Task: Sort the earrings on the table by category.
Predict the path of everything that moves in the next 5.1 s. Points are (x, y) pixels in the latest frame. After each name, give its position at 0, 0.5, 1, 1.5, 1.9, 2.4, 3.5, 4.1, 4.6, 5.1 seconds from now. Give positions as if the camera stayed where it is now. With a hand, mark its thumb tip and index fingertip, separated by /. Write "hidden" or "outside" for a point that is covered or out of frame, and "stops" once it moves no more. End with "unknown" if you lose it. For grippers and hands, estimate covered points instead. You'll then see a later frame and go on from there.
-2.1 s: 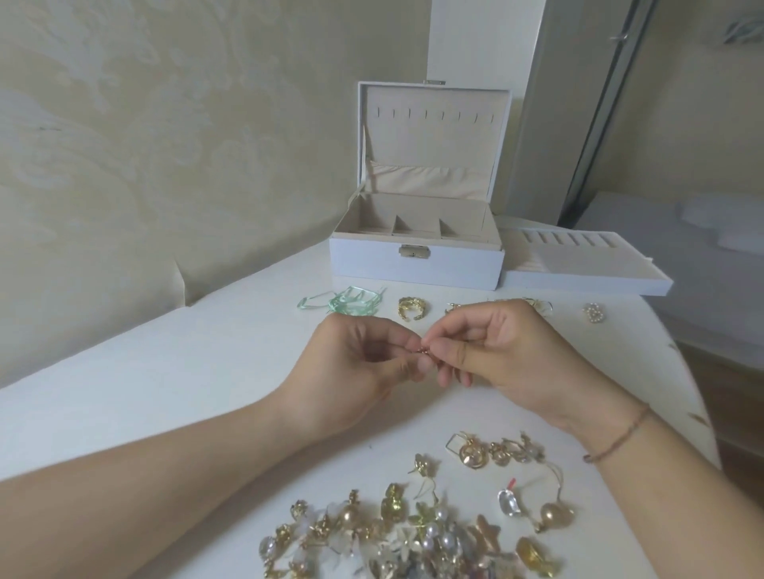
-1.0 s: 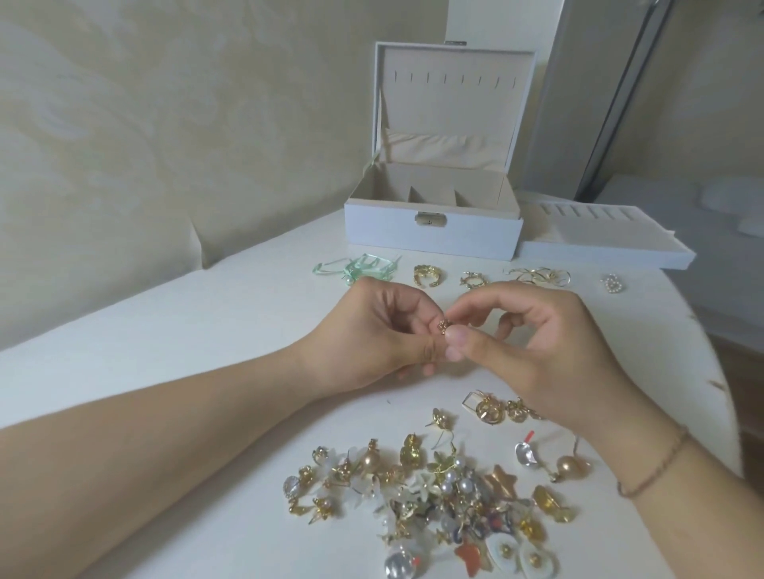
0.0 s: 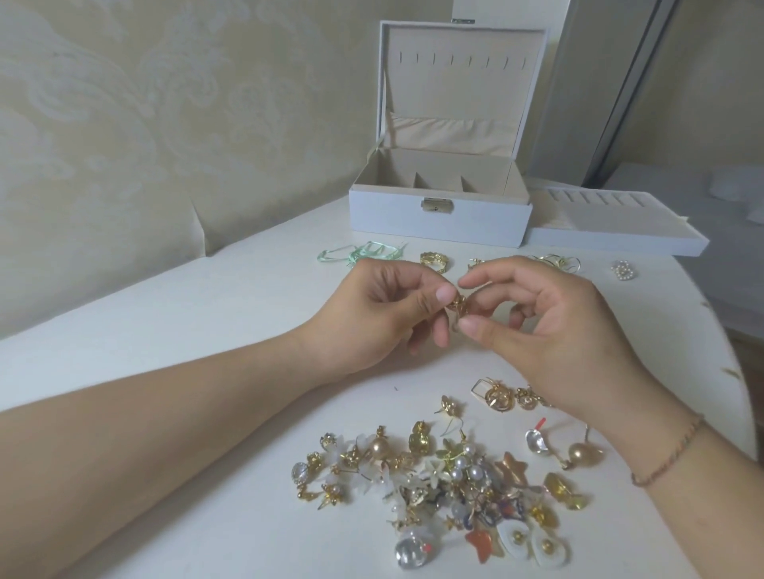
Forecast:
orange star earrings: (482, 543) (482, 543) (482, 543) (479, 509) (477, 483) hidden (498, 566) stops
silver cat-face earring: (413, 552) (413, 552) (413, 552) (413, 552) outside outside stops
left hand: (454, 287)/(456, 318) (441, 271)/(439, 306) (442, 276)/(438, 310) (438, 274)/(436, 305) (440, 277)/(442, 307) (438, 280)/(440, 308) (448, 289)/(439, 322) (448, 291)/(443, 322) stops
right hand: (453, 328)/(459, 288) (475, 441)/(457, 456) (460, 487)/(443, 473) (431, 491)/(420, 500) (401, 527)/(360, 493) (466, 479)/(385, 488) (545, 572)/(463, 497) unknown

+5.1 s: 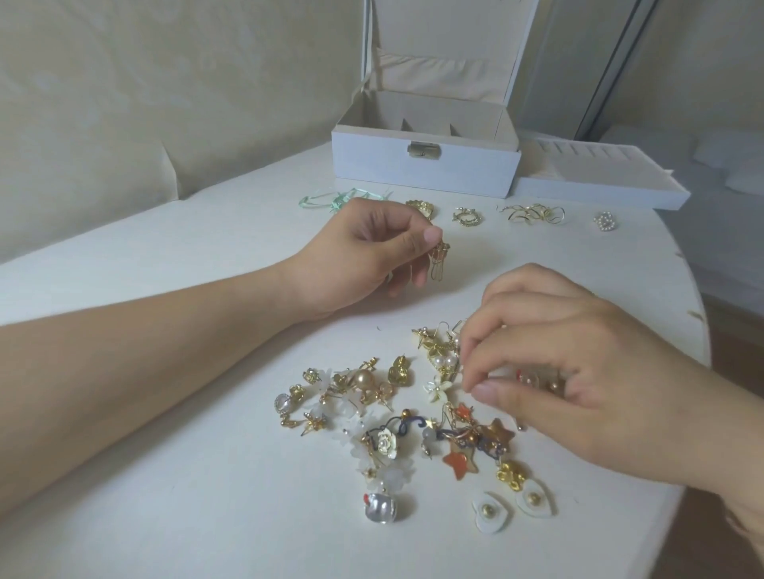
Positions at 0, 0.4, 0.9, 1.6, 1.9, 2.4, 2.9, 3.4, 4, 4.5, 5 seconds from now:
small rose-gold clip earring: (438, 257) (440, 259) (443, 280) (333, 247) stops
thin gold hook earring: hidden hidden hidden (505, 322) (467, 281) (445, 213) (446, 223) (448, 227) (445, 239) (468, 256) (434, 231)
thin gold hook earring: hidden hidden hidden hidden hidden hidden (553, 347) (547, 356) (550, 354) (567, 338) (448, 226)
orange star earrings: (475, 450) (468, 458) (470, 488) (476, 474) stops
left hand: (436, 232)/(430, 263) (437, 234)/(429, 264) (446, 256)/(437, 283) (469, 300)/(469, 305) (456, 269)/(455, 287) (434, 220)/(452, 239) (436, 228)/(455, 248) (439, 232)/(457, 254) (433, 240)/(443, 251) (439, 264)/(452, 247) (441, 223)/(451, 230)
right hand: (470, 388)/(464, 398) (476, 461)/(477, 446) (469, 422)/(466, 423) (508, 346)/(504, 338) (494, 285)/(488, 281) (484, 312)/(476, 316) (561, 333)/(536, 331) (550, 375)/(530, 355) (571, 366)/(535, 363) (572, 326)/(581, 340) (446, 238)/(449, 227)

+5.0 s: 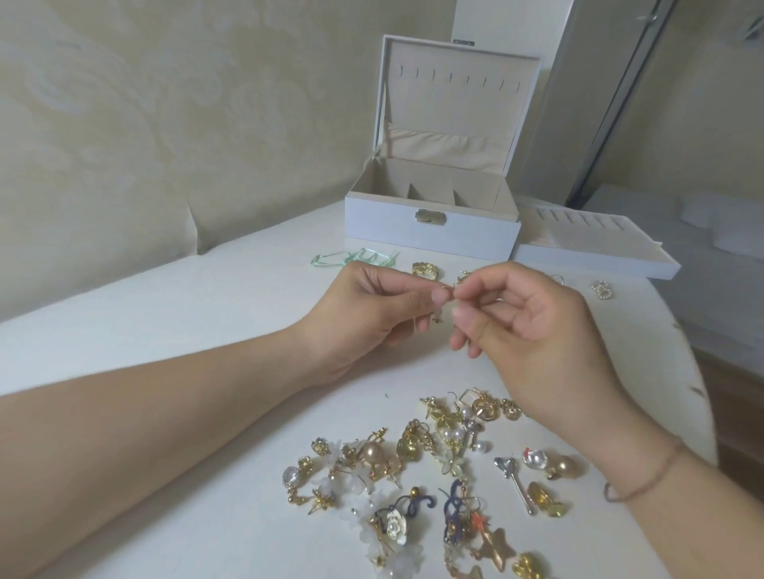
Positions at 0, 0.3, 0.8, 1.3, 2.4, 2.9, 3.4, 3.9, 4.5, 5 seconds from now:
thin gold hook earring: (442, 303) (445, 299) (456, 302) (422, 318) (422, 318) hidden hidden hidden hidden hidden
thin gold hook earring: (455, 301) (445, 311) (459, 302) (433, 314) (454, 330) stops
champagne pearl earring: (371, 452) (371, 452) (371, 452) (371, 452) (371, 452) (371, 452) (371, 452) (371, 452) (371, 452) (393, 450)
left hand: (448, 297)/(457, 303) (445, 302)/(449, 312) (459, 306)/(455, 312) (343, 265)/(367, 233) (397, 287)/(425, 284) (460, 357)/(473, 344) (409, 321)/(448, 322) (445, 321)/(452, 322) (442, 317)/(439, 326) (439, 311)/(437, 318)
right hand: (453, 311)/(457, 303) (431, 326)/(454, 308) (464, 293)/(458, 290) (444, 294)/(438, 291) (502, 418)/(483, 385) (510, 424)/(488, 395) (469, 411)/(464, 398) (479, 355)/(466, 348) (501, 399)/(482, 385) (413, 474)/(373, 443)

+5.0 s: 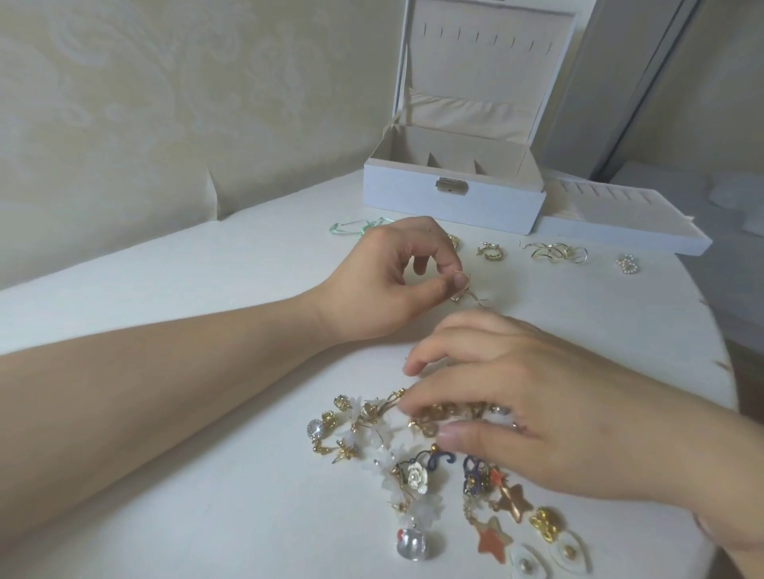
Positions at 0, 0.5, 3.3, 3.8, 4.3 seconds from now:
right hand: (432, 430)/(392, 401) (500, 389)/(490, 396) unknown

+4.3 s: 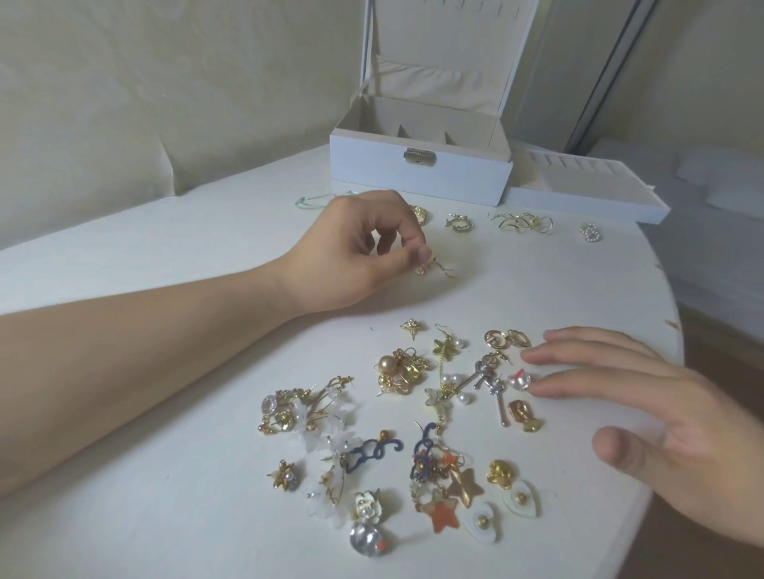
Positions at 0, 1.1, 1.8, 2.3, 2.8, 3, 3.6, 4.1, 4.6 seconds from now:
silver bar earrings: (492, 381) (533, 288) (493, 269) stops
gold oval earrings: (506, 339) (506, 339) (506, 339) (516, 336) (555, 260) (554, 262) stops
gold star stud earring: (412, 327) (412, 327) (412, 327) (412, 327) (412, 327) (412, 327) (412, 327) (414, 323) (478, 363)
left hand: (426, 251)/(417, 260) (428, 250)/(418, 259) (416, 222)/(407, 235) (417, 223)/(408, 237) (423, 222)/(412, 238) (421, 223)/(410, 237) (415, 227)/(410, 237) (413, 219)/(406, 230) (414, 214)/(409, 226)
right hand: (598, 428)/(522, 380) (522, 266)/(529, 264) (503, 240)/(490, 238) (510, 349)/(488, 346) (545, 271)/(537, 264) (533, 290)/(522, 278) (522, 342)/(506, 340) (393, 330)/(388, 310) (474, 371)/(459, 374)

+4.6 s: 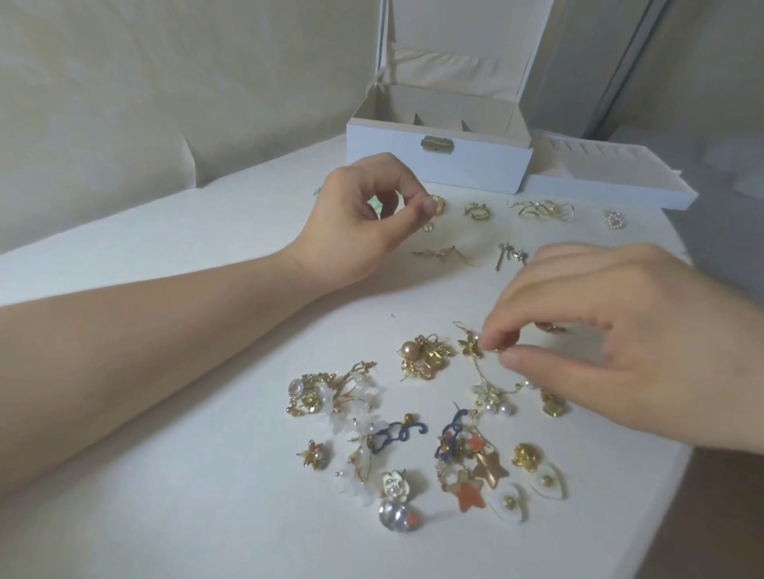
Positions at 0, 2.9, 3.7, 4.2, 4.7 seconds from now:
gold star stud earring: (499, 349) hidden (577, 299) (515, 350) (495, 377)
right hand: (497, 355)/(482, 358) (572, 282)/(564, 281) (567, 304)/(567, 289) (513, 362)/(499, 346) unknown

